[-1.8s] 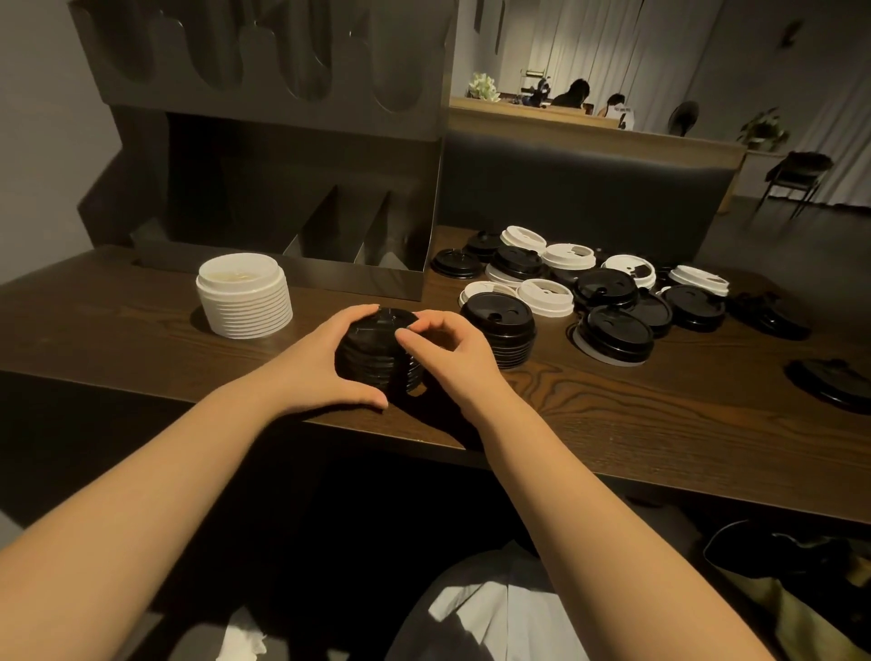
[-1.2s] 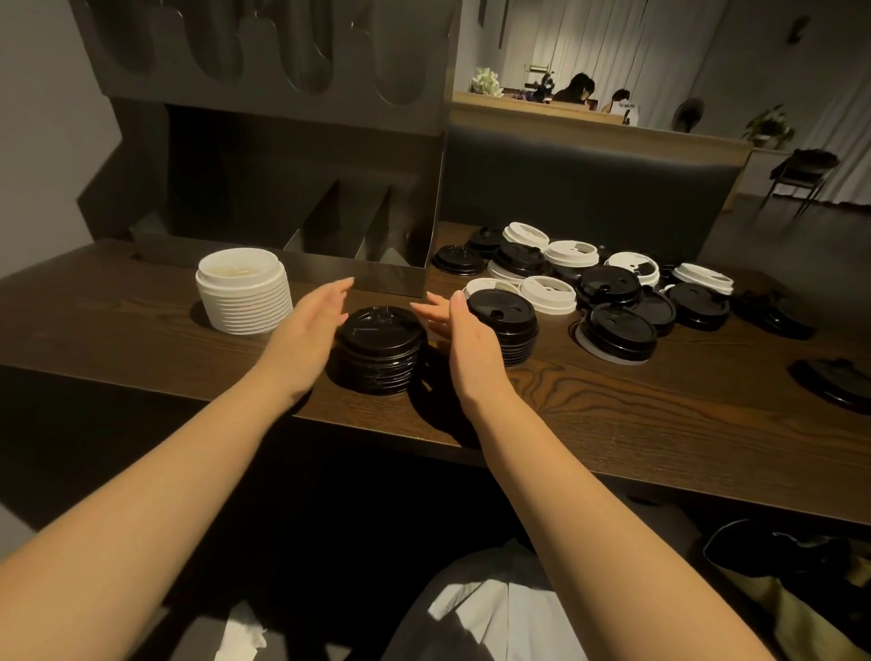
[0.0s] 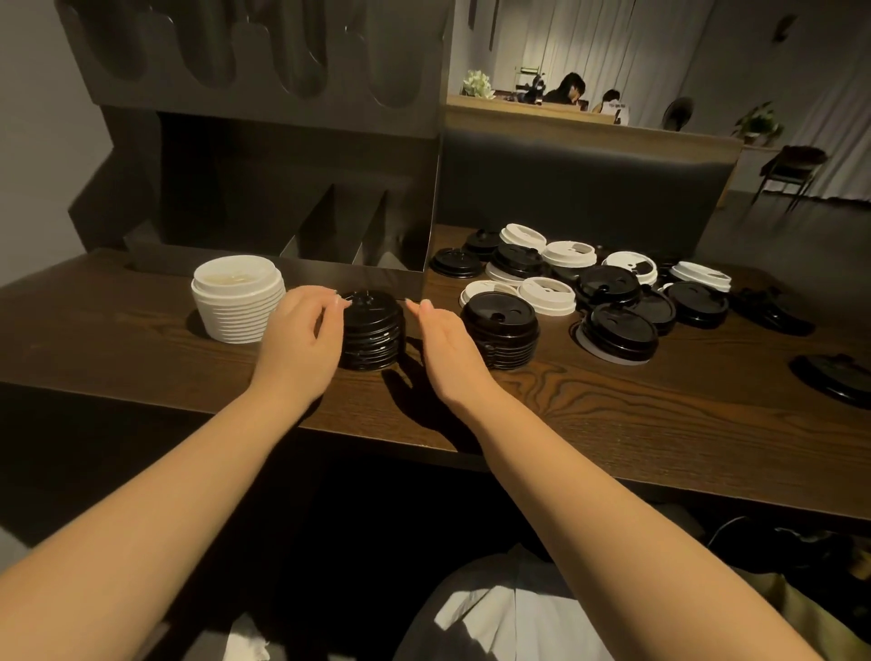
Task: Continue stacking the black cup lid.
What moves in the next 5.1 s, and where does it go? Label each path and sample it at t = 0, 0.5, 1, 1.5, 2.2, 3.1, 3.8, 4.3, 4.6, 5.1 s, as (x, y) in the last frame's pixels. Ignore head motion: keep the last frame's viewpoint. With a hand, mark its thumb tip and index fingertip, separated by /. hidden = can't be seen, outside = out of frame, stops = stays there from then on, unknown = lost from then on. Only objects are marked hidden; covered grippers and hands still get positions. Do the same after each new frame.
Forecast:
stack of glossy black lids: (369, 330) (360, 317) (382, 310) (386, 298) (378, 327) (313, 315) stops
black tabbed cup lid: (622, 326) (622, 326) (622, 326) (622, 326) (622, 326) (622, 326) (622, 326) (617, 313) (622, 314) (592, 293)
left hand: (332, 296)/(345, 298) (337, 288)/(337, 298) (384, 319)/(355, 263) (370, 297)/(357, 237) (355, 294)/(359, 277) (428, 251)/(439, 232) (610, 301)/(581, 292) (608, 310)/(583, 286) (614, 308)/(592, 283) (581, 279)/(563, 266)
right hand: (422, 301)/(406, 300) (388, 297)/(378, 296) (397, 319)/(414, 285) (409, 296)/(427, 253) (411, 294)/(397, 308) (444, 298)/(429, 303) (682, 284)/(645, 297) (652, 304)/(632, 302) (652, 307)/(641, 304) (655, 311)/(650, 301)

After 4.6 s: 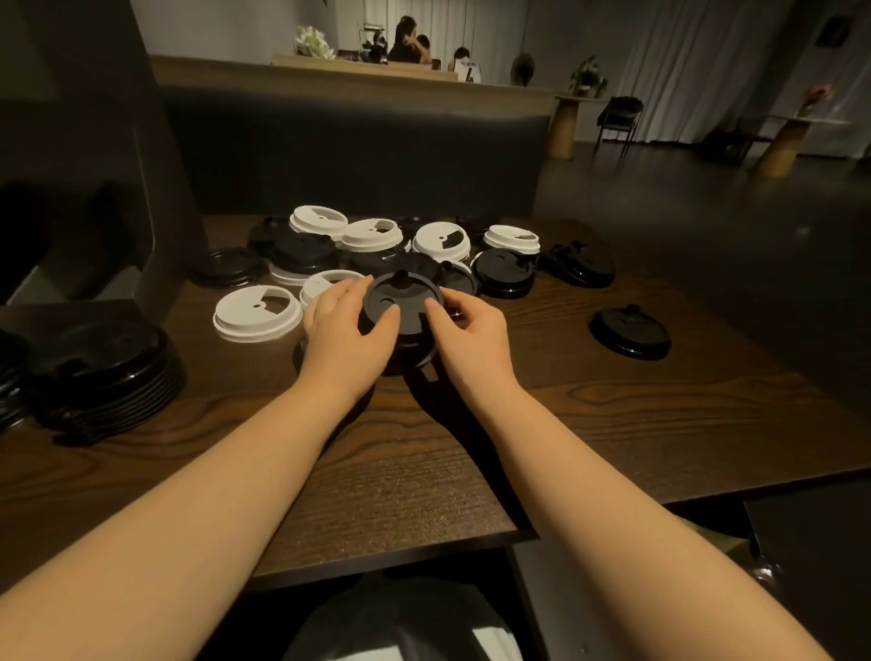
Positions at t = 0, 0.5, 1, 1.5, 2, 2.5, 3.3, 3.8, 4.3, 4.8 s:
black tabbed cup lid: (403, 307) (368, 286) (334, 274) (336, 275) (371, 277) (381, 281) (394, 289) (386, 299) hidden hidden
black tabbed cup lid: (630, 333) (630, 333) (630, 333) (630, 333) (609, 321) (506, 321) (432, 298) (424, 305) (416, 314) (367, 282)
glossy black cup lid: hidden (399, 345) (407, 318) (389, 341) stops
left hand: (391, 302)/(371, 272) (345, 273)/(333, 257) (320, 263)/(321, 260) (319, 265)/(320, 263) (336, 255)/(356, 257) (346, 258)/(371, 258) (388, 284)/(420, 280) (388, 277)/(425, 282) (413, 297)/(413, 267) (364, 268)/(364, 255)
right hand: (426, 295)/(421, 291) (435, 298)/(435, 284) (394, 340)/(439, 279) (387, 351)/(420, 304) (525, 320)/(569, 315) (476, 327)/(524, 295) (392, 335)/(454, 254) (393, 347)/(445, 257) (429, 302)/(435, 282) (476, 271)/(463, 268)

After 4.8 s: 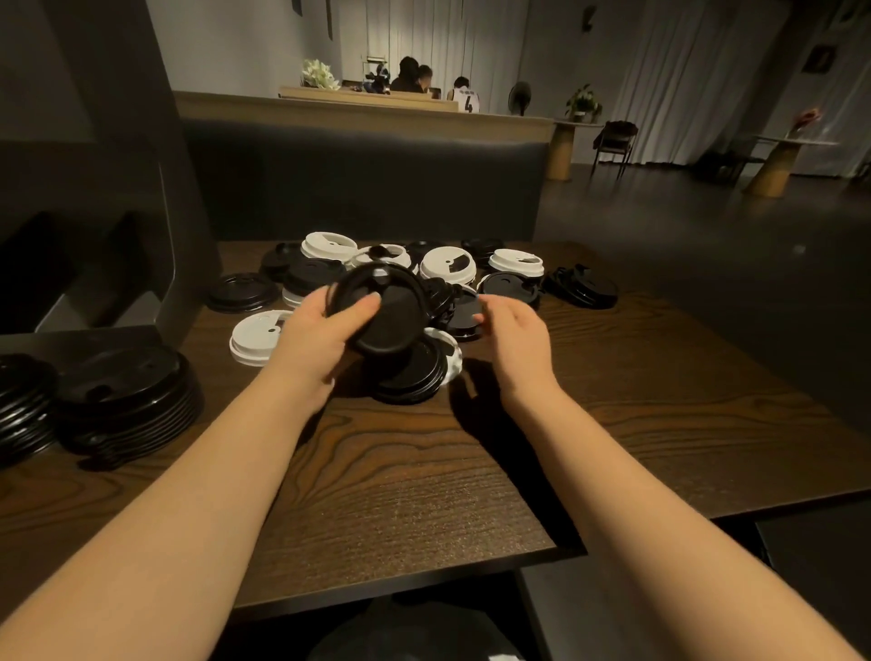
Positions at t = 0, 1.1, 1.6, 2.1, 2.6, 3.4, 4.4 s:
black tabbed cup lid: (378, 309) (357, 288) (365, 293) hidden hidden hidden hidden
black tabbed cup lid: (435, 298) (458, 282) (413, 321) (407, 317) (383, 300) (391, 310) (370, 317)
left hand: (377, 297)/(377, 284) (348, 282)/(352, 275) (358, 246)/(380, 281) (438, 330)/(418, 298) (394, 303)/(382, 280) (384, 304)/(392, 291) (370, 299)/(375, 317)
right hand: (485, 299)/(472, 295) (484, 289)/(476, 275) (435, 277)/(430, 263) (440, 260)/(444, 234) (418, 286)/(408, 259) (410, 302)/(411, 268) (410, 297)/(412, 262)

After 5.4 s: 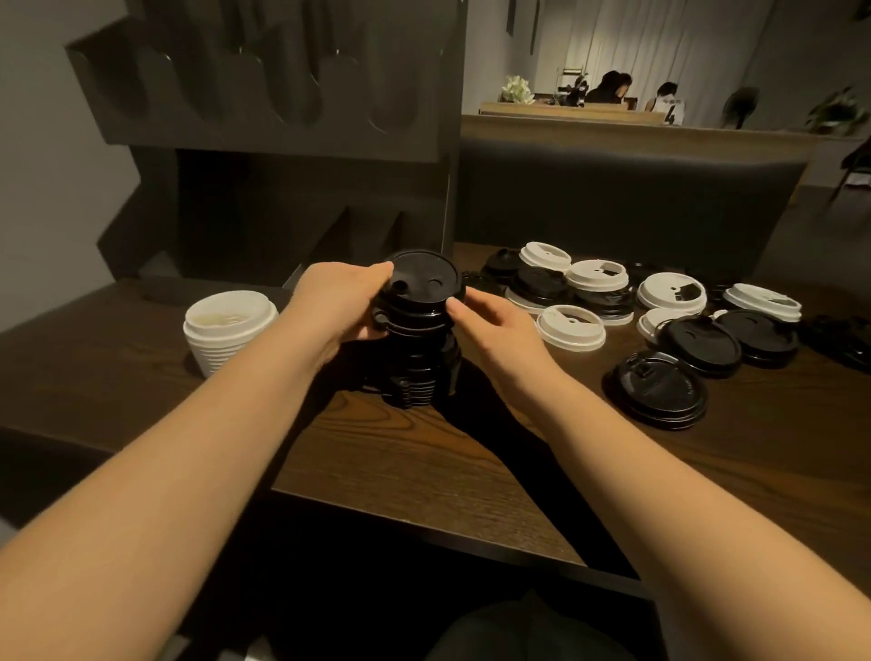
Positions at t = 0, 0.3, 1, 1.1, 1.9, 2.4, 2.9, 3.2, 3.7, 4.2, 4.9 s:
black tabbed cup lid: (419, 282) (416, 308) (420, 323) (417, 323) (432, 339) stops
glossy black cup lid: (657, 388) (657, 388) (657, 388) (657, 388) (657, 388) (657, 388) (657, 388) (657, 388) (657, 388) (661, 368) (629, 348)
left hand: (389, 262)/(390, 278) (388, 282)/(380, 309) (388, 292)/(384, 310) (383, 297)/(382, 311) (410, 313)/(394, 322) (409, 325)/(415, 309) (380, 317)/(415, 324) (379, 317)/(415, 335) (662, 330)/(613, 332) (664, 395)/(611, 319) (612, 330)/(605, 306)
right hand: (450, 300)/(452, 281) (438, 323)/(437, 320) (448, 336)/(444, 304) (443, 338)/(439, 308) (456, 334)/(448, 332) (452, 339)/(440, 328) (478, 320)/(437, 325) (508, 301)/(470, 316) (748, 313)/(688, 342) (698, 330)/(681, 376) (726, 330)/(679, 368)

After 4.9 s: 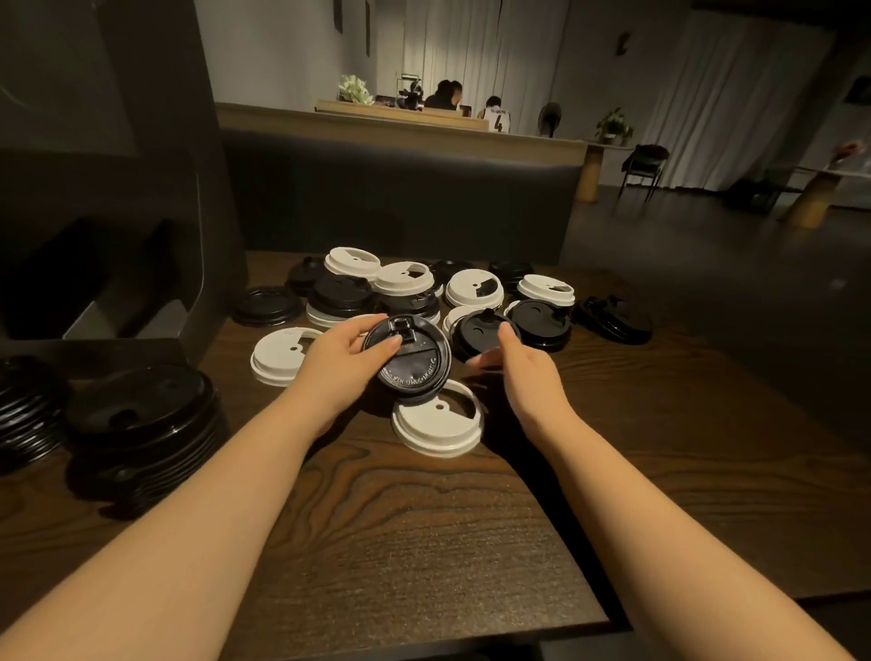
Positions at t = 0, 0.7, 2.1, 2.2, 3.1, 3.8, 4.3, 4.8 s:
glossy black cup lid: (407, 358) (381, 376) stops
black tabbed cup lid: (480, 334) (476, 340) (399, 317) (401, 317) (392, 319) stops
black tabbed cup lid: (540, 323) (540, 323) (509, 347) (511, 349) (488, 374) (431, 328) stops
left hand: (397, 339)/(393, 313) (358, 329)/(360, 324) (391, 312)/(398, 303) (391, 311)/(398, 303) (372, 296)/(385, 296) (386, 307)/(414, 302) (394, 310)/(423, 302) (381, 292)/(420, 300)
right hand: (500, 324)/(466, 368) (456, 350)/(504, 296) (496, 333)/(512, 320) (497, 340)/(536, 313) (466, 376)/(498, 315) (419, 369)/(459, 257) (421, 367)/(452, 264) (411, 367)/(448, 283)

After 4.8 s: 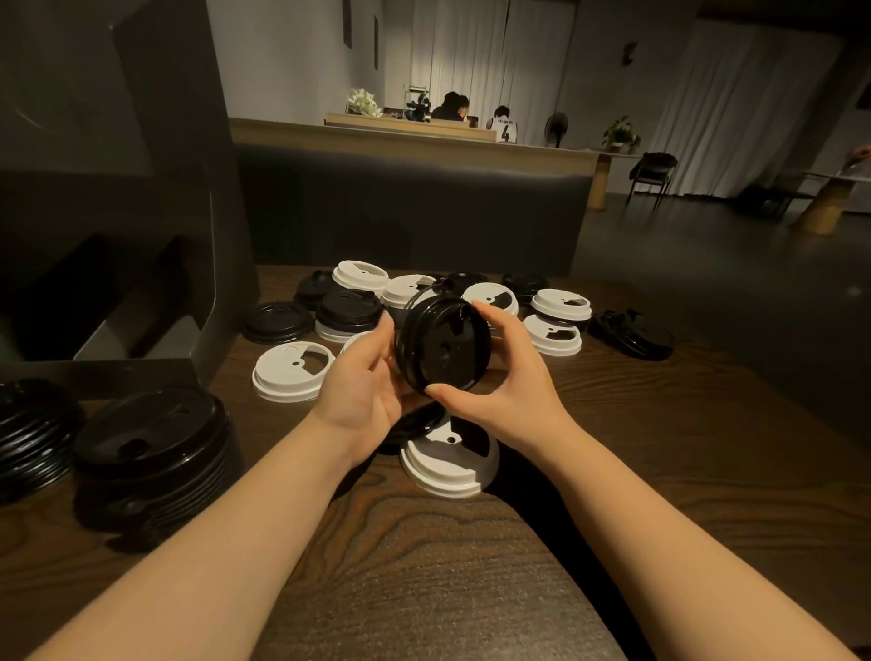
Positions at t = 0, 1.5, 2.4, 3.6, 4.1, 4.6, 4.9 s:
black tabbed cup lid: (448, 345) (528, 351) (513, 351) hidden hidden hidden hidden
black tabbed cup lid: (631, 333) (623, 328) (560, 384) (511, 350) (512, 354) (518, 350) (500, 371)
left hand: (399, 314)/(438, 321) (528, 339)/(525, 326) (500, 320)/(510, 325) (514, 348)/(503, 319) (501, 369)/(495, 327) (510, 333)/(499, 320) (493, 326)/(480, 308)
right hand: (428, 391)/(467, 303) (626, 326)/(639, 324) (538, 394)/(561, 359) (498, 386)/(530, 313) (530, 368)/(531, 326) (544, 352)/(523, 332) (524, 350)/(500, 330)

